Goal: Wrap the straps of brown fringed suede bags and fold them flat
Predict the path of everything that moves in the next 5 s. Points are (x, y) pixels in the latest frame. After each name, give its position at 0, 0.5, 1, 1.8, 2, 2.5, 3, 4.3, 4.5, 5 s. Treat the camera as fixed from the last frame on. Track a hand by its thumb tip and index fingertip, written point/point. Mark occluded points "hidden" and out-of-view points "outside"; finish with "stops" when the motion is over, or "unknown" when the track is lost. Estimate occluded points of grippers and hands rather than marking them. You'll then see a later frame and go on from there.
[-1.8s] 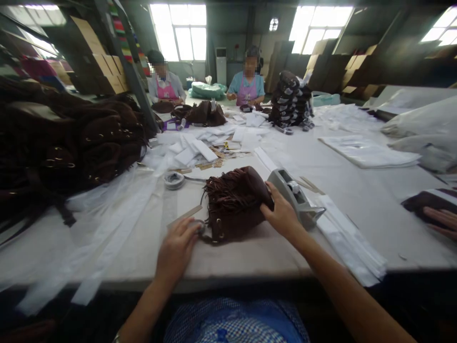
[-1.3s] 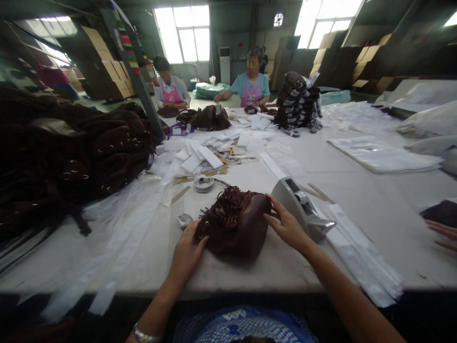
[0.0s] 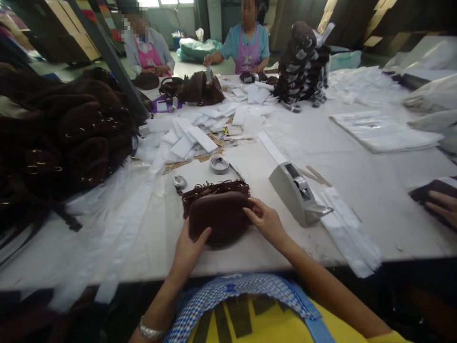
brown fringed suede bag: (218, 213) (221, 214) (221, 213) (220, 213) (220, 215) (227, 219) (229, 219) (225, 219) (225, 218) (223, 215)
left hand: (208, 225)/(197, 212) (210, 231)/(196, 212) (218, 237)/(217, 238) (223, 229)/(218, 221) (225, 236)/(217, 226) (213, 224)/(213, 209) (227, 219)/(228, 211) (200, 240)/(192, 232) (213, 240)/(201, 228) (203, 238)/(202, 238)
right hand: (244, 210)/(245, 201) (241, 219)/(245, 201) (246, 224)/(252, 208) (241, 234)/(238, 236) (240, 229)/(237, 225) (244, 233)/(243, 229) (246, 234)/(243, 229) (255, 226)/(252, 219) (254, 226)/(252, 219) (251, 224)/(251, 225)

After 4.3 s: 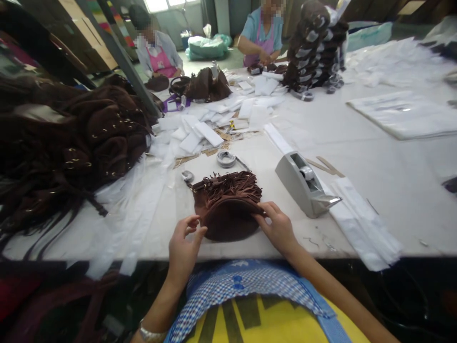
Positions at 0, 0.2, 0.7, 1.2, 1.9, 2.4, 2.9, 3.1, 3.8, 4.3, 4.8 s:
left hand: (204, 225)/(198, 217) (216, 226)/(206, 215) (209, 225)/(209, 225) (200, 232)/(211, 220) (210, 222)/(216, 219) (188, 228)/(193, 227) (219, 220)/(215, 209) (219, 221)/(215, 204) (219, 221)/(214, 201) (214, 215)/(215, 205) (215, 217)/(219, 216)
right hand: (257, 214)/(255, 207) (257, 214)/(255, 208) (256, 214)/(255, 214) (260, 216)/(249, 209) (256, 213)/(248, 209) (255, 214)/(251, 211) (264, 212)/(251, 209) (262, 211)/(248, 208) (268, 210)/(263, 203) (245, 213)/(242, 198) (238, 215)/(236, 210)

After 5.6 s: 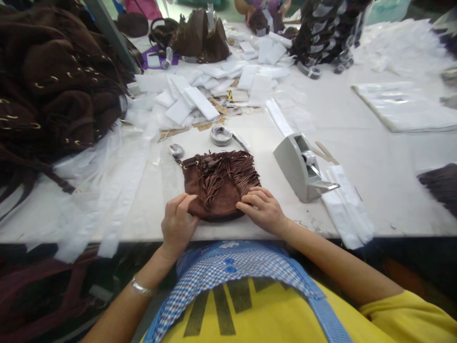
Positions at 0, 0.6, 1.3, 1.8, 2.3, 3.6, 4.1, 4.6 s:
left hand: (194, 208)/(195, 195) (190, 221)/(200, 213) (227, 224)/(228, 203) (221, 198)/(227, 191) (172, 190)/(173, 184) (231, 203)/(234, 186) (230, 202)/(233, 187) (230, 218)/(236, 206)
right hand: (244, 207)/(236, 206) (243, 209)/(233, 208) (240, 217)/(231, 205) (233, 219)/(226, 199) (235, 215)/(226, 199) (258, 197)/(252, 188) (241, 164)/(245, 151) (233, 186)/(223, 180)

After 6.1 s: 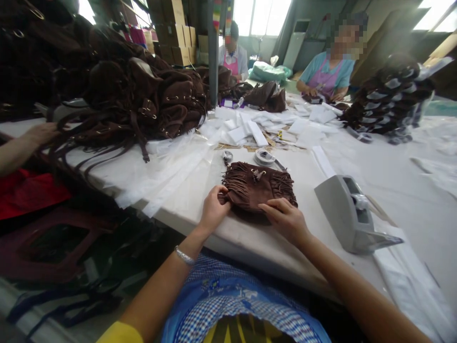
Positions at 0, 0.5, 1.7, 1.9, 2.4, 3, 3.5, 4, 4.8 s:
brown fringed suede bag: (258, 190) (254, 190) (257, 191) (256, 191) (258, 189) (261, 190) (263, 195) (270, 209) (265, 207)
left hand: (232, 200)/(229, 193) (221, 206)/(223, 205) (223, 207)/(231, 203) (225, 208)/(226, 216) (254, 222)/(264, 206) (244, 212)/(258, 204) (264, 223)/(266, 221) (259, 247)/(268, 243) (246, 248)/(262, 246)
right hand: (267, 211)/(258, 206) (266, 209)/(257, 204) (266, 211)/(260, 203) (267, 210)/(260, 202) (263, 210)/(257, 205) (291, 209)/(288, 200) (299, 221)/(292, 206) (335, 246)/(314, 225) (224, 207)/(221, 203)

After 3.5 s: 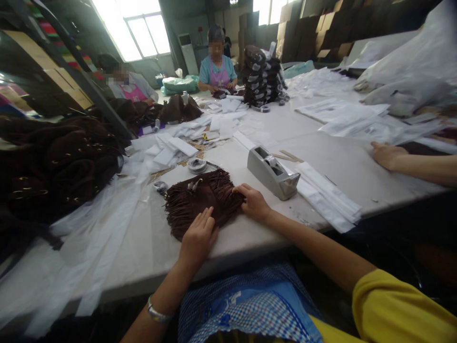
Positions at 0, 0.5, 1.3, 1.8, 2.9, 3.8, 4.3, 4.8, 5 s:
brown fringed suede bag: (203, 202) (211, 212) (215, 209) (216, 197) (215, 208) (215, 208) (212, 208) (214, 204) (216, 205)
left hand: (215, 226)/(216, 223) (219, 252)/(225, 241) (211, 260)/(223, 248) (216, 190)/(217, 180) (233, 199)/(241, 193) (237, 203)/(244, 199) (233, 219)/(244, 209) (214, 231)/(223, 233) (185, 196)/(191, 195)
right hand: (244, 203)/(232, 195) (260, 211)/(240, 206) (158, 245)/(159, 241) (220, 171)/(210, 172) (235, 183)/(233, 183) (241, 178)/(240, 178) (232, 188)/(228, 192) (193, 210)/(194, 217) (196, 215)/(199, 223)

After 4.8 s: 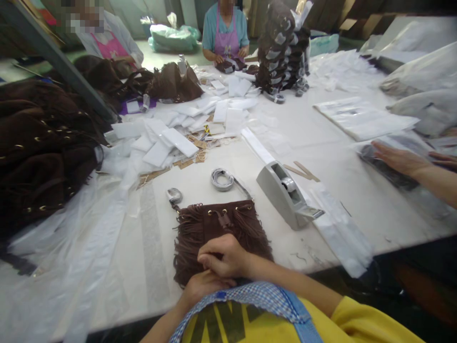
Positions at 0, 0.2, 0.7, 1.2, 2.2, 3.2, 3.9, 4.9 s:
brown fringed suede bag: (221, 240) (223, 241) (223, 234) (220, 230) (218, 232) (221, 231) (217, 225) (219, 231)
left hand: (223, 282)/(232, 284) (188, 242)/(197, 242) (220, 212)/(230, 219) (226, 206)/(230, 212) (245, 207)/(252, 206) (239, 207)/(237, 208) (223, 199)/(227, 195) (195, 196)/(198, 188)
right hand: (199, 262)/(199, 265) (203, 264)/(204, 268) (227, 258)/(221, 244) (248, 220)/(240, 214) (260, 226)/(249, 224) (248, 225)/(249, 224) (249, 219)/(250, 218) (216, 198)/(215, 190)

